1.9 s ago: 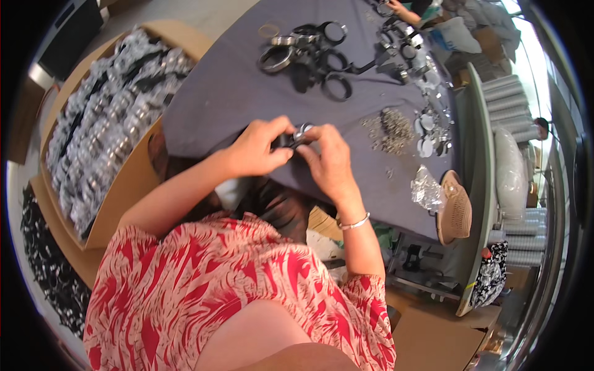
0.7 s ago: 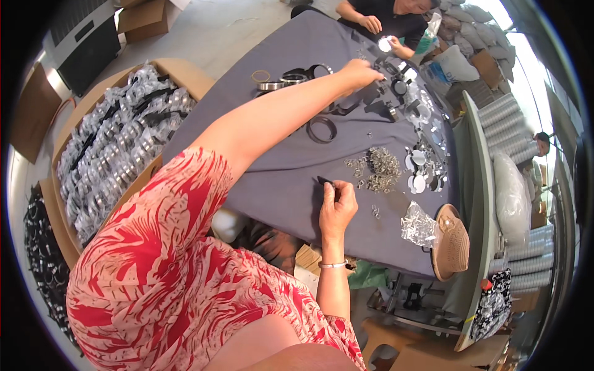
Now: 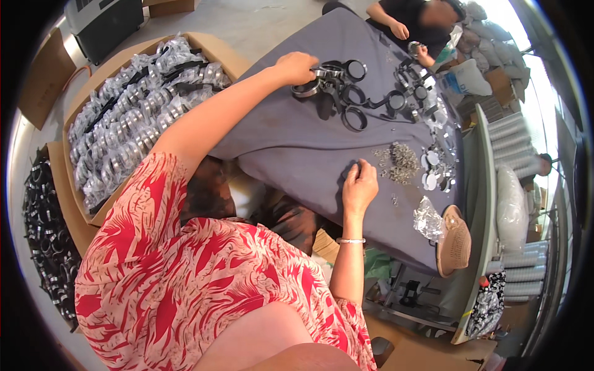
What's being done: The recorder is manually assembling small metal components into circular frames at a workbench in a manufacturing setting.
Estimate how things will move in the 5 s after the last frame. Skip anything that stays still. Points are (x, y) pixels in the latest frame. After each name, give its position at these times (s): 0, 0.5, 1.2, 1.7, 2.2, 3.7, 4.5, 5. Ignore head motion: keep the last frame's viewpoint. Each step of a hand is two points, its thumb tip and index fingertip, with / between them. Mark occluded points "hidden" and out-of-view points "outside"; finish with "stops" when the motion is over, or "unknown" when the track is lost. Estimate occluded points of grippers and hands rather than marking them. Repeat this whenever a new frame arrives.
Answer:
black ring frame with steel band and handle: (325, 73) (339, 98) (320, 148) (320, 141) (323, 150) (315, 140) (324, 145) (326, 146)
round shiny metal lid: hidden hidden hidden hidden hidden (435, 186) (363, 186) (360, 190)
left hand: (311, 74)/(312, 68) (323, 100)/(317, 95) (316, 162)/(321, 148) (311, 157)/(318, 138) (326, 171)/(331, 147) (310, 161)/(318, 138) (329, 164)/(331, 143) (327, 164)/(332, 143)
right hand: (357, 166)/(362, 160) (365, 161)/(365, 155) (311, 172)/(309, 174) (419, 207)/(420, 205) (421, 213)/(420, 210) (439, 178)/(440, 180) (350, 200)/(356, 193) (357, 207)/(356, 198)

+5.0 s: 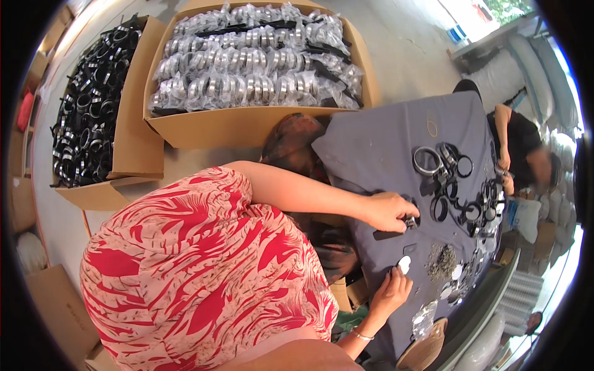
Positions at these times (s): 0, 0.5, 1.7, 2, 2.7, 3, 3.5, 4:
round shiny metal lid: (404, 264) (416, 269) (421, 207) (415, 207) (411, 208) (412, 210) (413, 218) (413, 202)
left hand: (400, 230)/(414, 216) (407, 230)/(423, 214) (398, 224)/(417, 197) (394, 223)/(416, 199) (393, 225)/(415, 204) (395, 225)/(417, 205) (399, 231)/(417, 215) (401, 208)/(408, 204)
right hand: (391, 275)/(396, 268) (412, 273)/(415, 269) (417, 221)/(422, 219) (411, 220)/(415, 219) (412, 223)/(415, 220) (411, 223)/(416, 221) (414, 228)/(414, 224) (405, 216)/(408, 214)

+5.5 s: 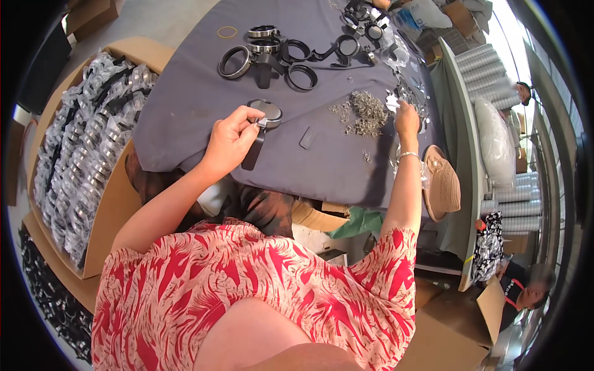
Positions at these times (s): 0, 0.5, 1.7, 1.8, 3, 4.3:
left hand: (252, 127)/(259, 119) (263, 124)/(267, 116) stops
right hand: (398, 109)/(398, 102) (406, 104)/(406, 105) (288, 116)/(290, 114) (288, 118)/(290, 116) (303, 152)/(299, 146) (290, 107)/(291, 106)

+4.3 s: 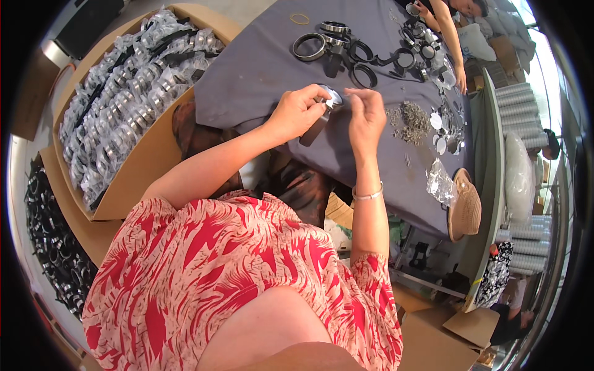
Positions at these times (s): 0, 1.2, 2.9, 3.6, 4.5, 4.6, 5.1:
black ring frame with steel band and handle: (328, 100) (325, 101) (317, 97) (328, 101) (324, 101) (324, 102) (314, 101)
left hand: (324, 104)/(329, 100) (318, 107)/(323, 102) (307, 99)/(315, 93) (320, 107)/(326, 103) (317, 105)/(325, 100) (316, 106)/(323, 101) (307, 97)/(315, 94)
right hand: (352, 97)/(352, 96) (327, 109)/(334, 110) (420, 158)/(420, 161) (384, 133)/(383, 128) (334, 110)/(340, 100) (332, 110)/(339, 99) (322, 106)/(332, 97)

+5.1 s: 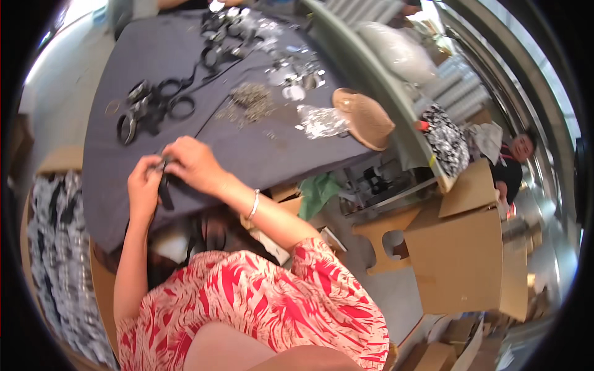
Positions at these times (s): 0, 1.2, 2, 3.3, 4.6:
black ring frame with steel band and handle: (165, 165) (161, 162) (171, 163) (165, 167) (196, 156)
small flat black tool: (217, 152) (217, 152) (217, 152) (217, 152) (226, 144)
left hand: (160, 166)/(163, 158) (160, 164)/(163, 153) (167, 163)/(167, 164) (165, 162)/(161, 170) (179, 161)/(178, 162)
right hand: (172, 165)/(172, 152) (167, 171)/(171, 157) (176, 173)/(179, 158) (172, 172)/(172, 166) (227, 152)/(229, 136)

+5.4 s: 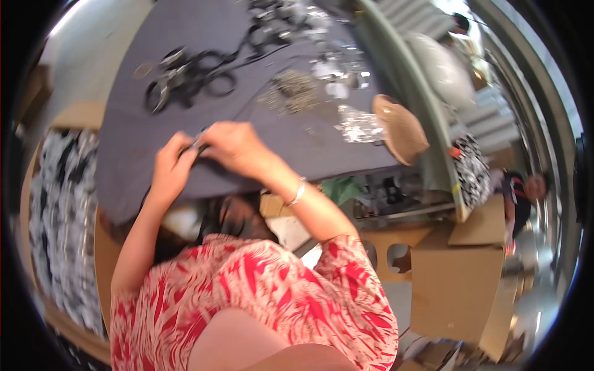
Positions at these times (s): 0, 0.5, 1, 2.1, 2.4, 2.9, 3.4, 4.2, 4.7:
black ring frame with steel band and handle: (200, 144) (197, 146) (204, 142) (249, 20) (252, 25) stops
black ring frame with steel band and handle: (208, 60) (208, 60) (208, 60) (208, 60) (208, 60) (214, 61) (220, 40) (199, 121) (204, 123)
small flat black tool: (225, 134) (200, 138) (211, 138) (249, 138) (255, 135) (249, 141) (249, 141) hidden hidden
left hand: (195, 151)/(192, 150) (196, 155)/(190, 146) (205, 153)/(195, 143) (246, 16)/(234, 7) (185, 101)/(187, 96) (182, 143)/(186, 140) (184, 139)/(188, 136) (200, 140)/(198, 120) (204, 141)/(199, 122)
right hand: (210, 153)/(209, 141) (202, 151)/(204, 139) (209, 147)/(210, 138) (249, 139)/(255, 138) (256, 134)/(256, 123) (245, 62)/(245, 57) (241, 52)/(242, 52) (203, 146)/(200, 154) (249, 136)/(251, 135)

